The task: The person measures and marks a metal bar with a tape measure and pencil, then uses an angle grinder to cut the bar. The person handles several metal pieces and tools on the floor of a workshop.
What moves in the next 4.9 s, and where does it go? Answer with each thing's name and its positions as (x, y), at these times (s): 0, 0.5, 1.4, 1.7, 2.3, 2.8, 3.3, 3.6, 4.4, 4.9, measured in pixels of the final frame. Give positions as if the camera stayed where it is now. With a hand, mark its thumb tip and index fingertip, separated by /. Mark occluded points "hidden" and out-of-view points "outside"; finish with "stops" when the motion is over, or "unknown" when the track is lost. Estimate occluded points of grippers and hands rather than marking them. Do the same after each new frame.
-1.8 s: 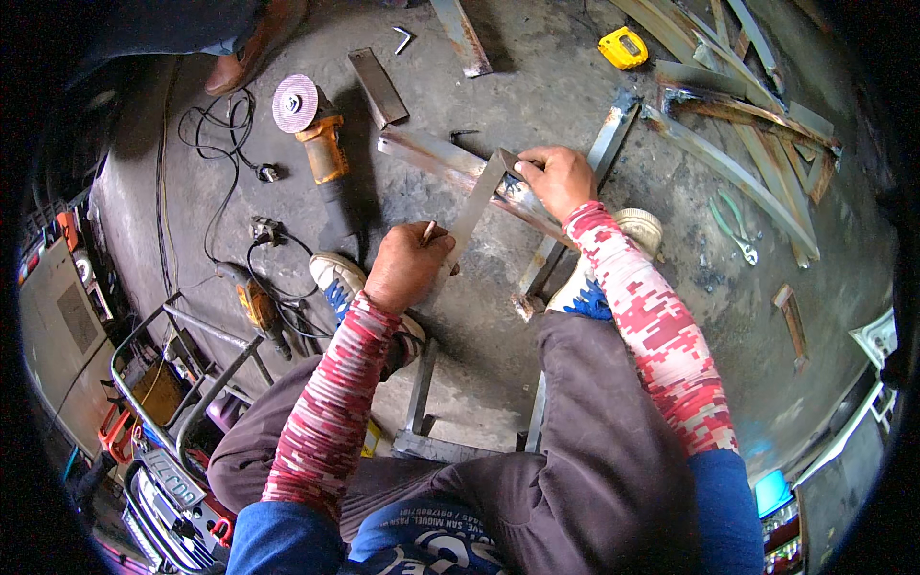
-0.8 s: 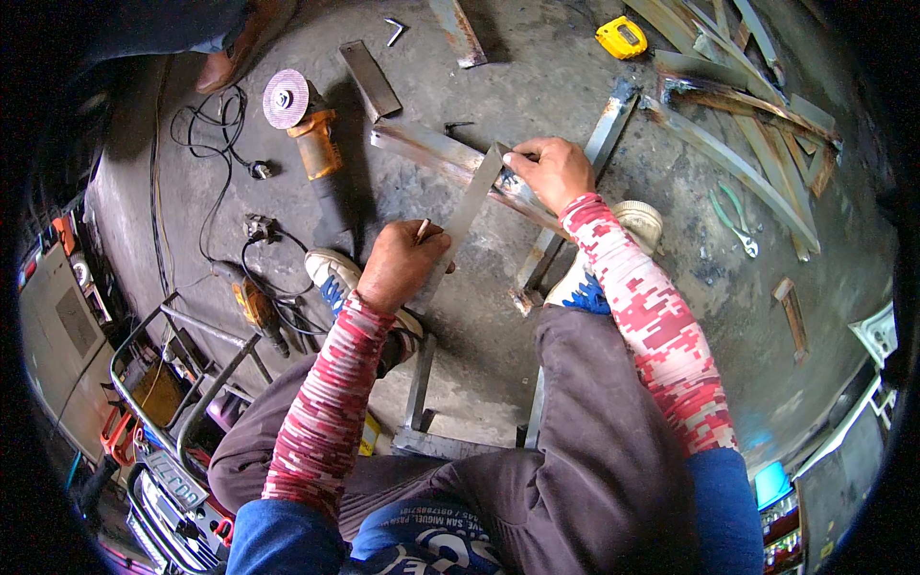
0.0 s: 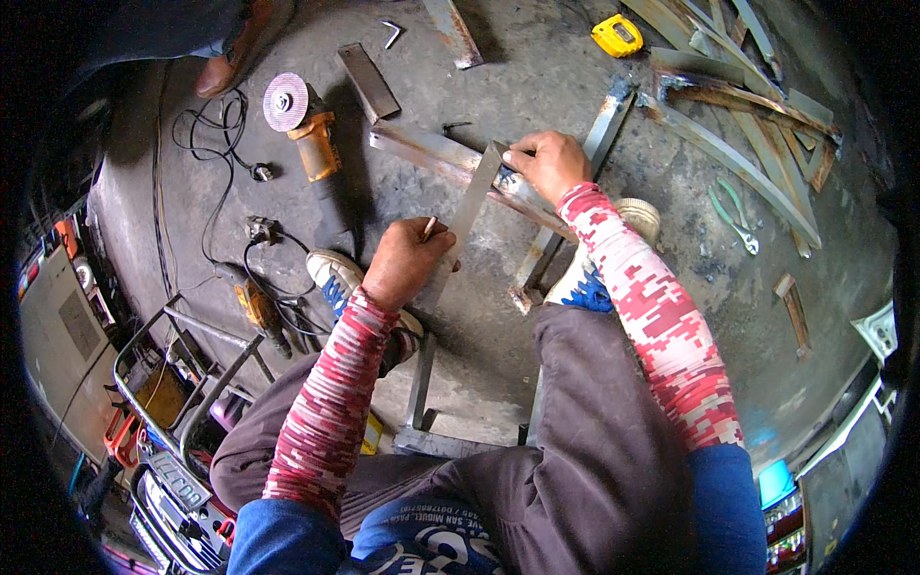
steel try square: (473, 198) (473, 199) (473, 197) (473, 199) (463, 214) stops
yellow pencil: (428, 229) (430, 227) (430, 228) (430, 229) (430, 123) (423, 98) (439, 113) (429, 112) (443, 127) (451, 125)
left hand: (449, 238)/(450, 246) (450, 237)/(449, 243) (449, 236)/(448, 243) (448, 237)/(445, 243) (434, 129)/(436, 112) (450, 94)/(462, 117) (455, 132)/(439, 140) (428, 162)/(420, 140) (454, 135)/(455, 129) (450, 125)/(446, 123)
right hand: (506, 156)/(516, 151) (499, 159)/(515, 152) (497, 157)/(517, 153) (495, 159)/(516, 152) (492, 163)/(517, 155) stops

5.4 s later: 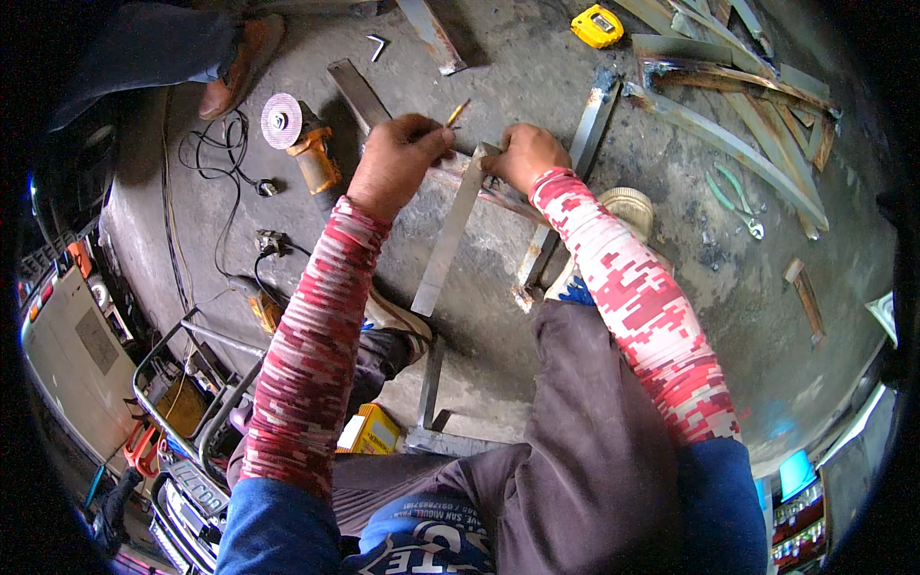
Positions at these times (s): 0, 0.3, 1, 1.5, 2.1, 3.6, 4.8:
steel try square: (456, 217) (456, 216) (457, 217) (458, 217) (458, 219) (563, 203) (506, 143)
yellow pencil: (451, 121) (414, 140) (444, 142) (442, 135) (441, 137) (508, 246) (483, 246)
left hand: (452, 136)/(441, 138) (440, 133)/(423, 135) (467, 146)/(459, 148) (464, 136)/(456, 143) (464, 137)/(456, 141) (493, 242)/(498, 238) (483, 198)/(482, 205)
right hand: (484, 165)/(507, 149) (484, 164)/(509, 154) (486, 161)/(511, 153) (486, 161)/(511, 149) (486, 163)/(510, 150) (507, 257)/(515, 246) (489, 172)/(504, 163)

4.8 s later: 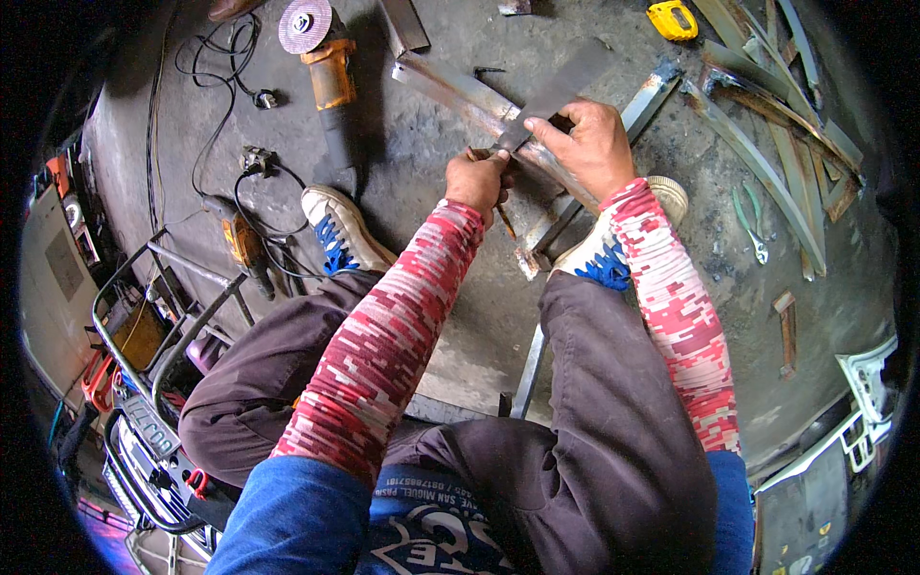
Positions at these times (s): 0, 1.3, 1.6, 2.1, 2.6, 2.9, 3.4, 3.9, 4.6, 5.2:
yellow pencil: (494, 201) (492, 196) (493, 197) (482, 181) (461, 160) (477, 147) (480, 149) (462, 167) (469, 164) (480, 146)
left hand: (506, 151)/(502, 158) (506, 146)/(501, 156) (503, 143)/(501, 154) (444, 131)/(466, 153) (435, 177)/(443, 154) (453, 171)/(460, 152) (460, 171)/(468, 150) (443, 183)/(447, 165) (449, 184)/(453, 166) (457, 170)/(463, 154)
right hand: (530, 124)/(546, 119) (522, 128)/(551, 139) (516, 123)/(552, 139) (519, 124)/(558, 141) (518, 121)/(552, 139) (518, 121)/(550, 139) (525, 123)/(541, 125) (519, 120)/(550, 140) stops

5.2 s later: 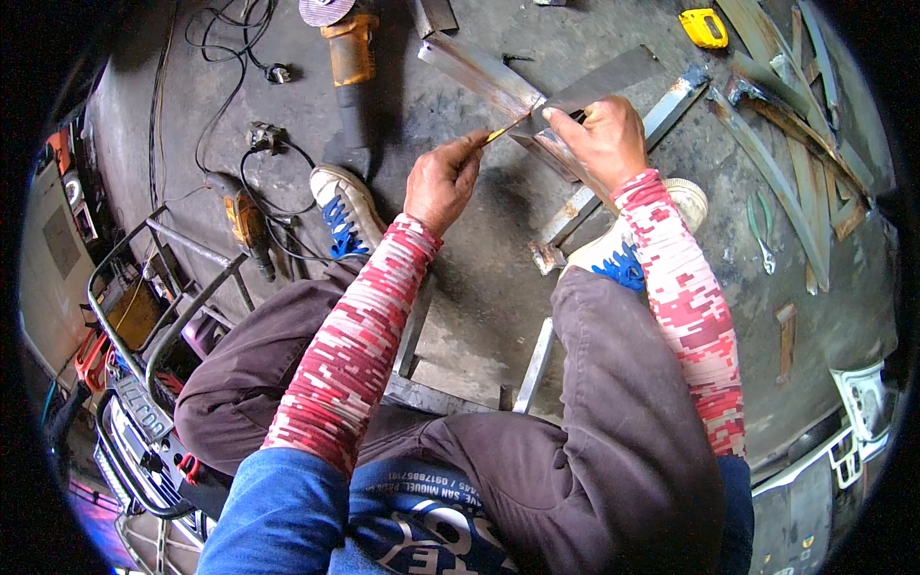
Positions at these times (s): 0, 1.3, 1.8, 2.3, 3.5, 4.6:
steel try square: (575, 95) (697, 139) (774, 174) (728, 235) stops
yellow pencil: (494, 135) (591, 89) (691, 155) (719, 192) stops
yellow angle grinder: (351, 60) (351, 60) (351, 60) (351, 60) (485, 459) (456, 261)
left hand: (475, 157)/(482, 141) (575, 116)/(575, 101) (672, 153)/(676, 142) (422, 92)/(379, 71) (499, 482)/(494, 413) (442, 351)/(401, 300)
right hand: (546, 112)/(579, 135) (692, 131)/(680, 141) (752, 177)/(740, 168) (704, 258)/(707, 254) outside/(591, 513) (487, 215)/(456, 208)

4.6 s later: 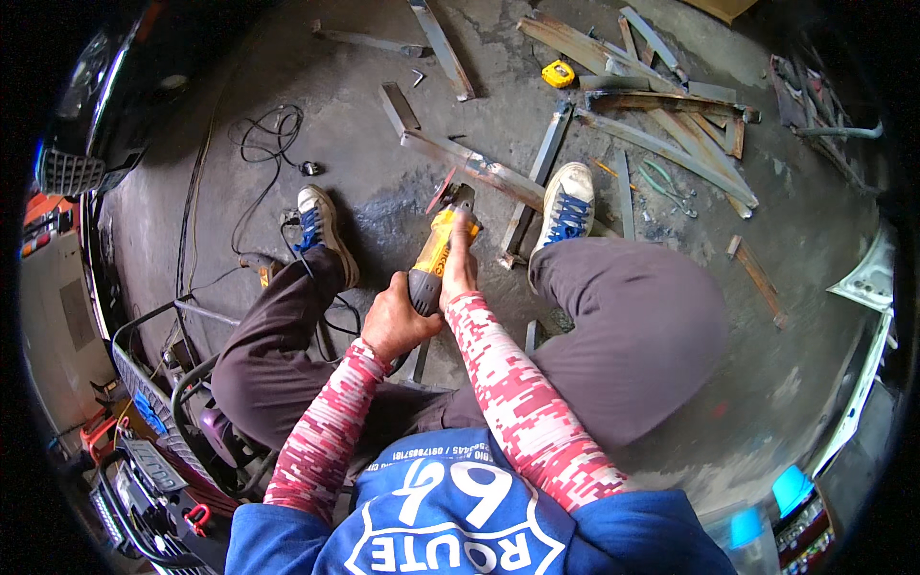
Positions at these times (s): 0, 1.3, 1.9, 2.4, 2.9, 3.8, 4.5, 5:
yellow angle grinder: (440, 244) (454, 231) stops
left hand: (441, 315)/(408, 287) (450, 291)/(419, 271) (454, 287)/(422, 270) (451, 289)/(419, 268) (454, 285)/(422, 267) stops
right hand: (454, 218)/(438, 236) (428, 239)/(448, 242) stops

